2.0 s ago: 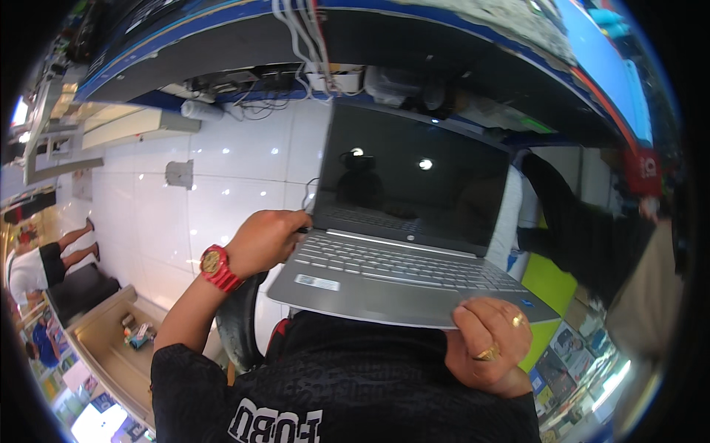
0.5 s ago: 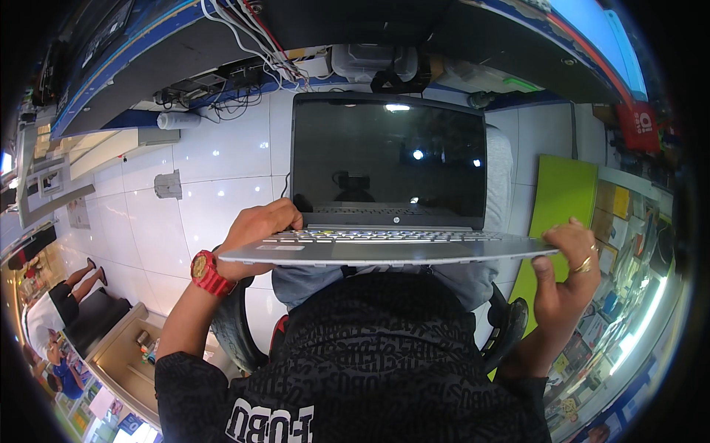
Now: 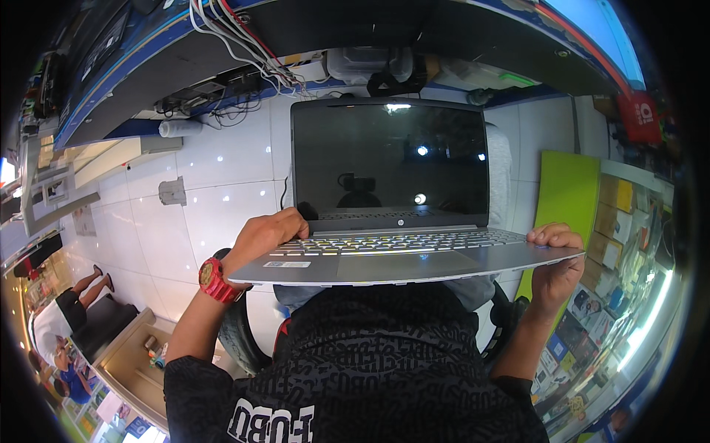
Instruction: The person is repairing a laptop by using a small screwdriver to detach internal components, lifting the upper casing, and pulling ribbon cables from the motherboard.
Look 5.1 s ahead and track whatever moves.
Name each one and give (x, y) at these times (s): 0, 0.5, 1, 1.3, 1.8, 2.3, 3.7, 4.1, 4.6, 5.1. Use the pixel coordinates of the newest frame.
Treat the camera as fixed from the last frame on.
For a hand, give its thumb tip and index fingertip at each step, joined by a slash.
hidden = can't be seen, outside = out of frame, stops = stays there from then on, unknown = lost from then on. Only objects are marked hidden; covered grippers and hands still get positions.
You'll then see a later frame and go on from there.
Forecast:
silver HP laptop: (397, 224) (396, 223) (395, 206) (397, 185) stops
left hand: (308, 252)/(298, 234) (301, 246)/(298, 234) (307, 241)/(309, 216) (310, 236)/(315, 202) (309, 235)/(312, 203) (310, 239)/(316, 203) stops
right hand: (572, 262)/(551, 240) (575, 249)/(550, 231) (569, 209)/(547, 207) (562, 173)/(540, 181) (563, 181)/(539, 184) (562, 180)/(540, 189) (562, 180)/(540, 189) (561, 181)/(536, 181) (562, 182)/(539, 186) (562, 183)/(539, 187)

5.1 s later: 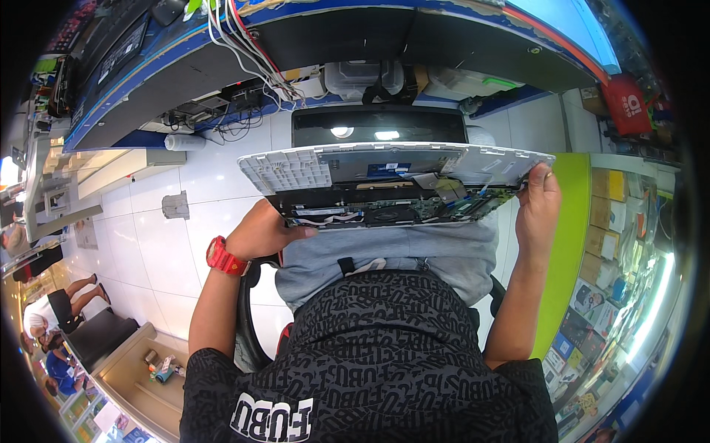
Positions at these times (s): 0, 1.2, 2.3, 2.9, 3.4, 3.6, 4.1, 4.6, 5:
right hand: (541, 163)/(522, 173) (541, 162)/(523, 175) (545, 160)/(524, 167) (546, 162)/(524, 165) (543, 157)/(523, 160) (543, 154)/(521, 155) (541, 152)/(517, 148) stops

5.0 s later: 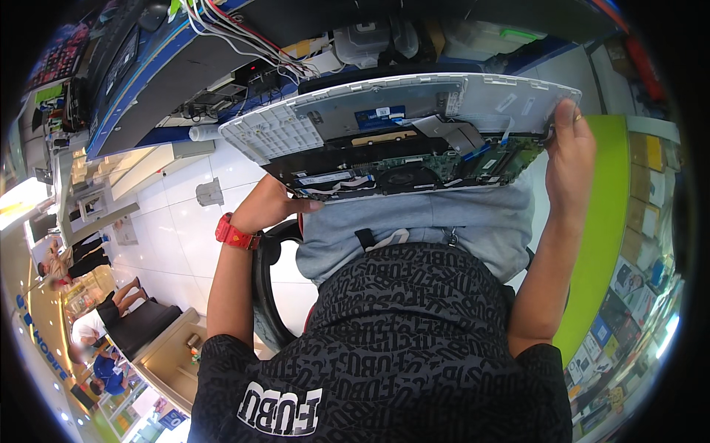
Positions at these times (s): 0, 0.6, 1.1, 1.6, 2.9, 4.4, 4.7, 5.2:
silver HP laptop: (396, 135) (397, 136) (396, 134) (396, 135) (409, 135) (411, 131) (416, 129) (397, 136)
white ribbon cable: (339, 186) (339, 186) (339, 186) (339, 186) (343, 187) hidden hidden (358, 184)
left hand: (318, 211)/(322, 162) (321, 208)/(324, 164) (322, 207)/(326, 164) (323, 209)/(328, 165) (390, 220)/(379, 180) (363, 196)/(354, 193) (364, 222)/(356, 211) (328, 211)/(305, 189)
right hand: (567, 98)/(542, 102) (567, 97)/(542, 100) (568, 98)/(542, 99) (569, 98)/(542, 100) (579, 112)/(558, 117) (583, 111)/(561, 110) (585, 117)/(563, 106) (590, 115)/(566, 104)

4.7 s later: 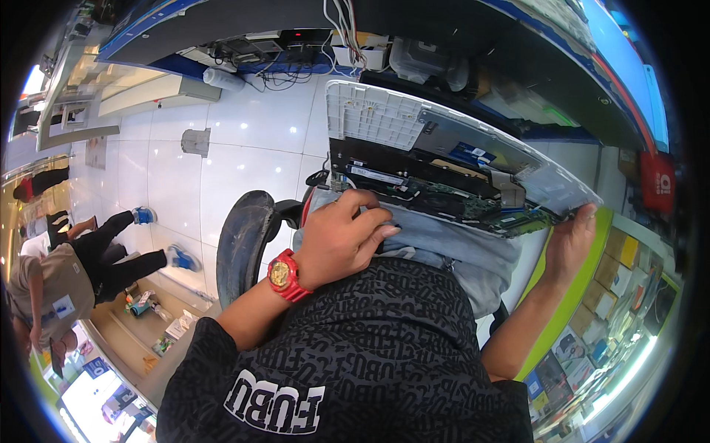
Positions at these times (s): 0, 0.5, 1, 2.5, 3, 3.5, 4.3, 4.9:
silver HP laptop: (446, 158) (440, 161) (438, 164) (448, 182) (447, 178) (446, 179) (452, 171) (454, 171)
black charger cable: (317, 176) (317, 176) (306, 160) (304, 177) (301, 180) (301, 180) (322, 169) (325, 169)
left hand: (386, 227)/(385, 215) (344, 203)/(331, 174) (345, 203)/(338, 181) (350, 223)/(357, 215) (353, 222)/(353, 211) (355, 222)/(353, 211) (329, 215)/(335, 206) (334, 217)/(335, 207)
right hand: (590, 206)/(575, 191) (595, 207)/(578, 190) (600, 222)/(585, 199) (618, 227)/(606, 203) (619, 229)/(608, 204) (618, 230)/(606, 203) (602, 235)/(578, 227) (596, 234)/(574, 226)

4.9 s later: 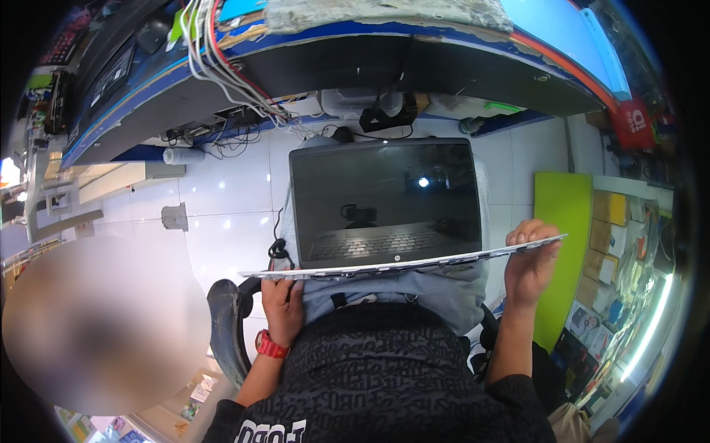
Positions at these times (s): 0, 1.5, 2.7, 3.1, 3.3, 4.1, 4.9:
silver HP laptop: (390, 221) (372, 249) (375, 287) (411, 262) (393, 261) (379, 251) (383, 247)
left hand: (299, 284)/(298, 275) (242, 280)/(246, 265) (277, 300)/(289, 299) (285, 306)/(292, 289) (290, 276)/(295, 257) (248, 252)/(291, 249) (298, 281)/(312, 254)
right hand: (559, 241)/(532, 239) (460, 322)/(489, 286) (480, 329)/(487, 318) (503, 318)/(509, 289) (532, 297)/(533, 262) (570, 242)/(563, 238) (538, 216)/(536, 218)

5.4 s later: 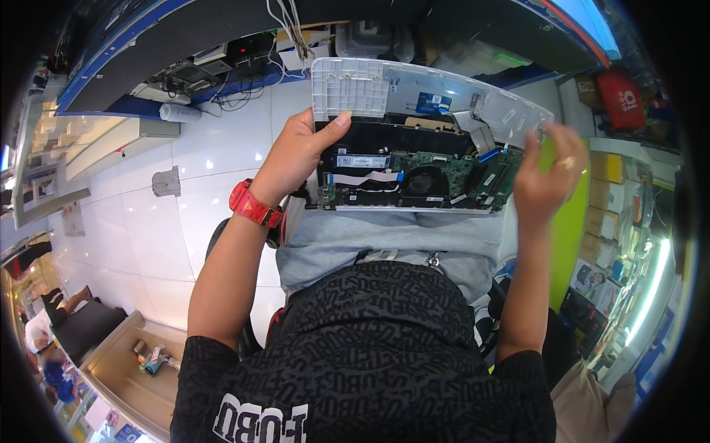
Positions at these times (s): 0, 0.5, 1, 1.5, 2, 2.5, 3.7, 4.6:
white ribbon cable: (366, 178) (368, 183) (356, 186) (361, 197) (355, 190) stops
left hand: (348, 111)/(356, 114) (361, 151)/(331, 110) (366, 186)/(351, 162) (347, 180)/(311, 128) (358, 152)/(358, 146) (358, 149)/(359, 150) stops
right hand: (520, 132)/(538, 122) (397, 194)/(399, 179) (382, 211)/(385, 193) (382, 193)/(385, 177) (380, 180)/(385, 179) (380, 185)/(386, 179) stops

